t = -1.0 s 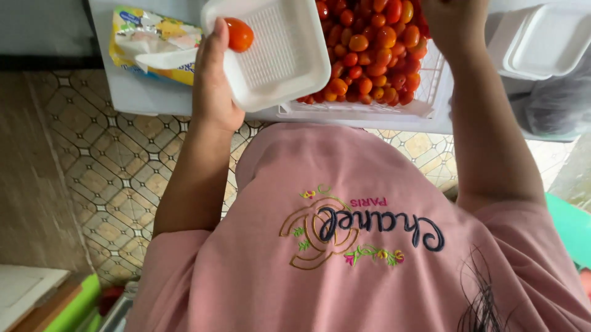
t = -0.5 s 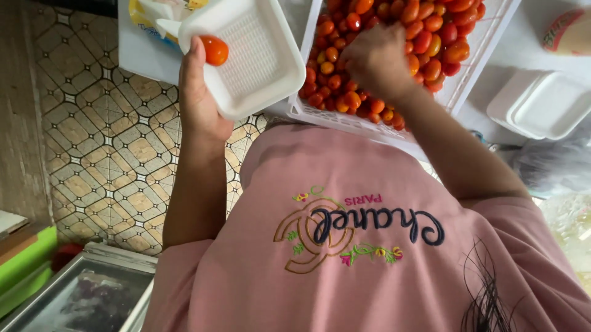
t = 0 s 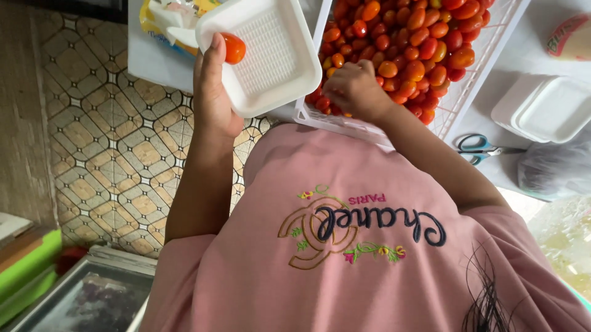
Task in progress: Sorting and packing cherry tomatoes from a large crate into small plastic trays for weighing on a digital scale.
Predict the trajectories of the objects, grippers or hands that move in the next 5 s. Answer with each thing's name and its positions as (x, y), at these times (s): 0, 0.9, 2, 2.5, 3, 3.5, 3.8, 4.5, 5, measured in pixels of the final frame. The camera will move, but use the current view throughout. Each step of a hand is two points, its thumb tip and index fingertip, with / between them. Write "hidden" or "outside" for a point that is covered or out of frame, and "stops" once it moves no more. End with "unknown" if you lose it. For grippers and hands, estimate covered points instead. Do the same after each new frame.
white foam tray: (260, 53) (305, 49) (317, 42) (276, 41) (311, 55) (343, 55) (335, 57) (341, 63) (356, 73)
orange-red cherry tomato: (232, 48) (276, 47) (289, 31) (245, 39) (283, 47) (315, 44) (308, 47) (314, 51) (332, 54)
oval red cherry tomato: hidden hidden hidden hidden (443, 56) (515, 79) (503, 71) (518, 76) (367, 63)
left hand: (215, 41)/(233, 20) (272, 29)/(284, 18) (279, 22)/(295, 8) (230, 30)/(249, 6) (276, 35)/(293, 20) (314, 34)/(326, 18) (309, 37)/(323, 22) (316, 42)/(327, 24) (323, 28)/(342, 27)
right hand: (331, 91)/(332, 94) (403, 77)/(415, 57) (457, 34)/(466, 33) (318, 80)/(317, 72) (441, 76)/(453, 35) (497, 102)/(534, 65) (480, 92)/(526, 46) (491, 87)/(560, 68) (361, 53)/(374, 50)

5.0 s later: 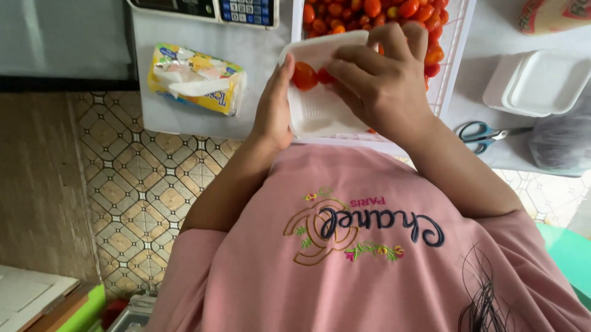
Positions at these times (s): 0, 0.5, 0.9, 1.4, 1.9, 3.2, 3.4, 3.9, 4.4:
white foam tray: (328, 87) (284, 75) (292, 81) (307, 74) (320, 82) (319, 96) (316, 103) (291, 111) (277, 108)
orange-red cherry tomato: (303, 76) (257, 75) (265, 75) (278, 65) (292, 71) (293, 86) (291, 92) (265, 98) (252, 95)
oval red cherry tomato: (327, 76) (279, 63) (286, 66) (301, 59) (317, 66) (319, 81) (316, 89) (291, 98) (277, 95)
plump red cherry tomato: hidden hidden hidden hidden (429, 45) (500, 42) (488, 52) (415, 93) (315, 103)
left hand: (288, 56)/(309, 52) (235, 61)/(261, 52) (252, 56)/(268, 66) (265, 43)/(279, 59) (284, 46)/(296, 56) (280, 66)/(299, 70) (278, 70)/(298, 74) (253, 76)/(273, 79) (237, 76)/(261, 80)
right hand: (320, 69)/(330, 64) (347, 91)/(339, 93) (330, 99)/(328, 94) (319, 113)/(319, 97) (437, 42)/(434, 29) (528, 54)/(502, 13) (521, 54)/(477, 31) (422, 109)/(426, 89) (308, 112)/(325, 93)

